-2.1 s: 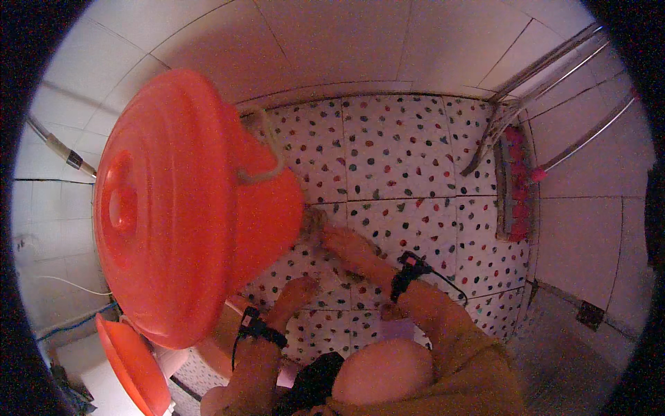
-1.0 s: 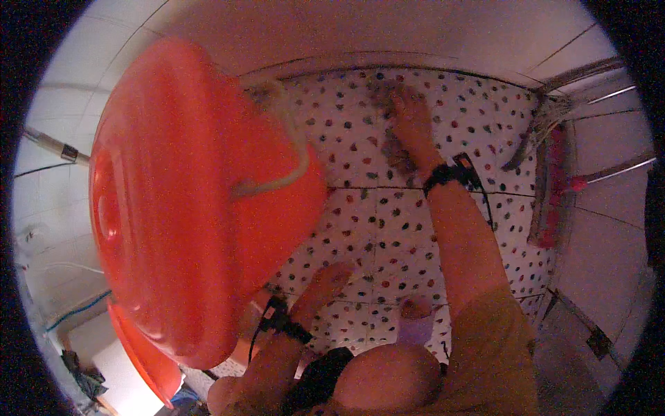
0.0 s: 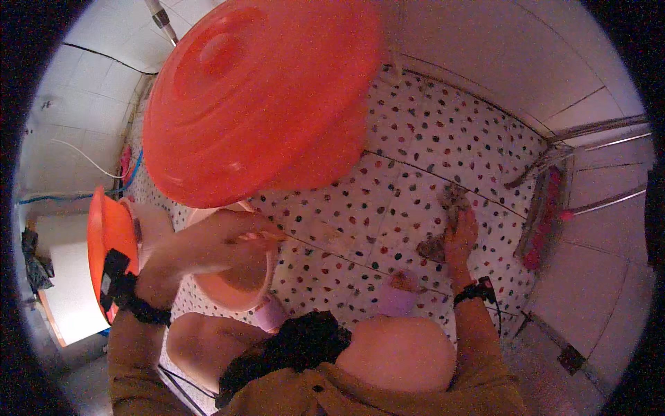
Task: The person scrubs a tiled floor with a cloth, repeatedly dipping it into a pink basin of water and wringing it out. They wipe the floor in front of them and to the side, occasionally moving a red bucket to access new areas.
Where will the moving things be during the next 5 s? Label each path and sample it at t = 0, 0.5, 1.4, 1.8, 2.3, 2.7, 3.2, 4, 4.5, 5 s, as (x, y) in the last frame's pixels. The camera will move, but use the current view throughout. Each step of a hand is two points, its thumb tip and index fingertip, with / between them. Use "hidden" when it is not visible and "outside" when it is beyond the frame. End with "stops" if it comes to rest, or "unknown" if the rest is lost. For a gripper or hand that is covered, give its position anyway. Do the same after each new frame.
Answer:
gray-brown cleaning cloth: (447, 222) (316, 232) (345, 215) (436, 178) (372, 206) (323, 246) (244, 238) (258, 229) (237, 243) (233, 237)
left hand: (262, 250)/(277, 239) (217, 240)/(222, 236) (247, 254)/(249, 245) (265, 220)/(265, 212) (252, 231)/(254, 227) (256, 255)/(259, 252) (219, 227)/(239, 229) (259, 251)/(254, 229) (212, 237)/(221, 225) (215, 235)/(222, 230)
right hand: (452, 220)/(458, 202) (326, 225)/(319, 208) (354, 218)/(350, 203) (447, 163)/(450, 152) (373, 206)/(367, 186) (339, 245)/(322, 229) (242, 228)/(234, 211) (257, 216)/(270, 205) (232, 237)/(239, 226) (240, 214)/(248, 210)

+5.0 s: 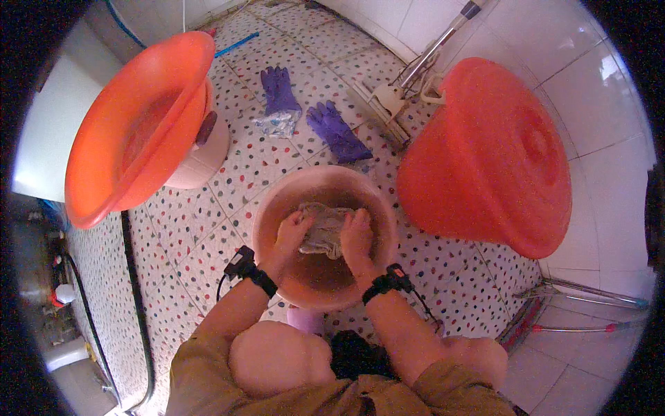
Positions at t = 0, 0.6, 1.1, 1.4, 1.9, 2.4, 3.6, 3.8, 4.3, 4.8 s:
gray-brown cleaning cloth: (324, 229) (325, 228) (299, 215) (323, 229) (319, 229) (309, 231) (303, 231) (302, 230) (286, 239) (306, 239)
left hand: (314, 218)/(314, 214) (307, 230)/(310, 218) (302, 210)/(313, 207) (299, 222)/(295, 216) (305, 221)/(305, 209) (305, 215)/(310, 210) (294, 214)/(302, 212) (291, 215)/(298, 213) (296, 229)/(302, 217) (289, 213)/(308, 215)
right hand: (346, 212)/(354, 212) (346, 230)/(359, 220) (297, 221)/(304, 215) (351, 217)/(363, 208) (323, 226)/(335, 219) (315, 215)/(323, 210) (310, 221)/(314, 221) (323, 216)/(327, 219) (286, 225)/(293, 227) (302, 216)/(302, 210)

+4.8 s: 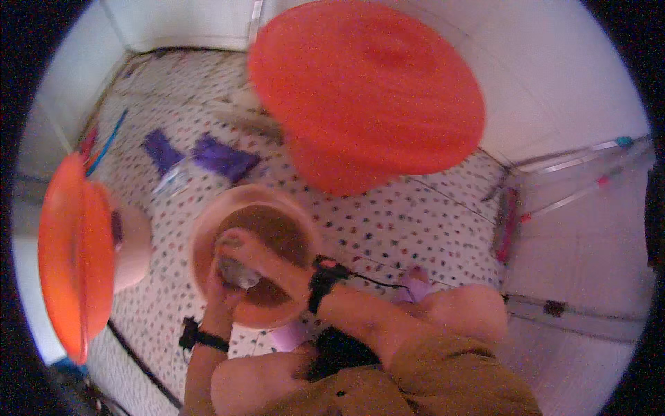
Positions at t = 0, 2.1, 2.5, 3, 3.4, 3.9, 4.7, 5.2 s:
gray-brown cleaning cloth: (237, 269) hidden (252, 257) (264, 238) (351, 258) (372, 242) (442, 191) (464, 202)
left hand: (213, 255)/(233, 246) (222, 257)/(225, 254) (240, 248)/(246, 246) (237, 229)/(253, 224) (322, 250)/(337, 235) (355, 257)/(344, 225) (453, 194)/(429, 185) (428, 224)/(422, 218)
right hand: (215, 255)/(215, 248) (221, 248)/(221, 247) (240, 231)/(242, 222) (278, 243)/(257, 217) (349, 262)/(343, 250) (389, 234)/(373, 227) (458, 187)/(444, 181) (479, 193)/(481, 191)

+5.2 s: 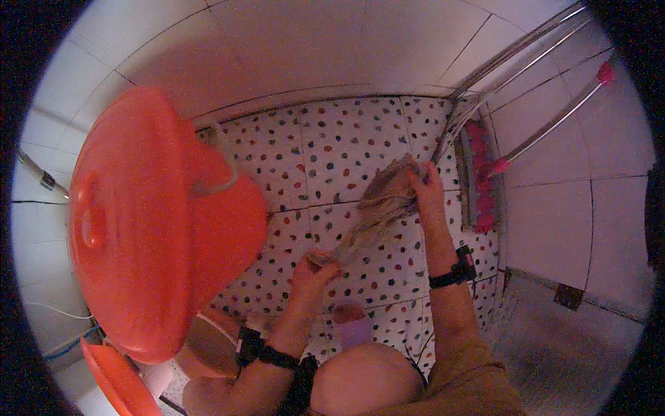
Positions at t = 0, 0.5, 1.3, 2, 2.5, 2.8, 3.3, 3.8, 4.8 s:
gray-brown cleaning cloth: (382, 203) (399, 150) (332, 195) (396, 156) (302, 167) (333, 217) (353, 116) (246, 137) (272, 290)
left hand: (335, 265)/(328, 257) (369, 271)/(365, 245) (308, 256)/(308, 250) (293, 258)/(293, 247) (298, 255)/(298, 251) (295, 252)/(295, 247) (288, 260)/(289, 259) (251, 276)/(255, 262) (197, 407)/(189, 368)
right hand: (406, 173)/(412, 164) (423, 125)/(436, 110) (325, 213)/(330, 188) (398, 157)/(409, 140) (298, 190)/(298, 168) (336, 234)/(327, 214) (346, 126)/(354, 106) (252, 155)/(248, 135) (274, 284)/(269, 277)

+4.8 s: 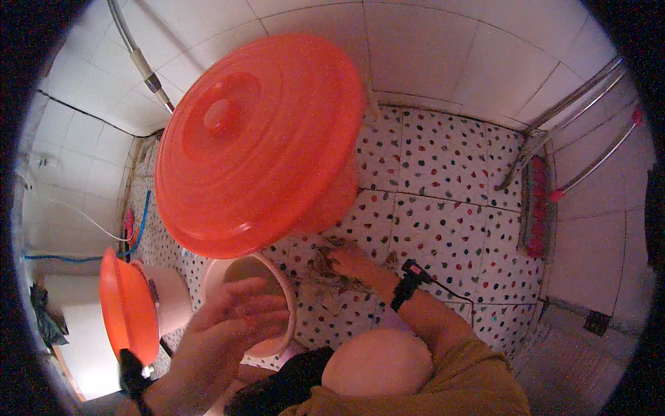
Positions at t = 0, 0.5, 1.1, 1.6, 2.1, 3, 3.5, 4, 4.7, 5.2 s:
large red lidded bucket: (262, 148) (262, 148) (264, 149) (260, 148) (261, 148) (270, 157) (274, 154) (298, 144) (334, 131) (304, 131)
left hand: (247, 317)/(254, 282) (176, 217)/(177, 206) (221, 218)/(225, 209) (227, 220)/(231, 212) (230, 217)/(236, 210) (227, 206)/(236, 199) (225, 205)/(235, 199) (243, 204)/(254, 199) (266, 218)/(277, 214) (205, 163)/(220, 153)
right hand: (334, 266)/(331, 258) (370, 200)/(370, 205) (384, 89)/(376, 94) (381, 55)/(371, 61) (393, 67)/(389, 75) (448, 147)/(428, 150) (434, 96)/(411, 99) (452, 51)/(435, 56) (444, 34)/(438, 35) (451, 46)/(447, 49)

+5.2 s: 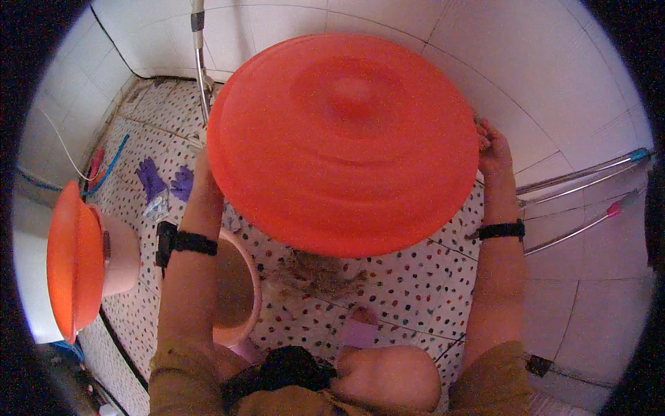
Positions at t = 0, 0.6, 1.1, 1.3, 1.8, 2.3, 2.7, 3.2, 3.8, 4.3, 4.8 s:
large red lidded bucket: (343, 146) (349, 151) (372, 166) (371, 168) (373, 170) (382, 169) (399, 168) (423, 167) (425, 171) (427, 175) (417, 176)
left hand: (219, 134)/(237, 129) (229, 132)/(244, 129) (246, 133)/(260, 131) (256, 134)/(269, 132) (266, 133)/(279, 133) (292, 119)/(305, 120) (297, 136)/(308, 135) (331, 177)/(335, 173) (293, 158)/(307, 157) (318, 139)/(316, 116) (312, 125)/(331, 129)
right hand: (482, 118)/(479, 120) (497, 144)/(487, 139) (517, 226)/(508, 215) (517, 242)/(509, 226) (463, 277)/(461, 262) (495, 269)/(495, 250) (512, 252)/(508, 228) (532, 234)/(521, 209) (546, 212)/(526, 186) (529, 215)/(515, 196) (520, 258)/(511, 234)

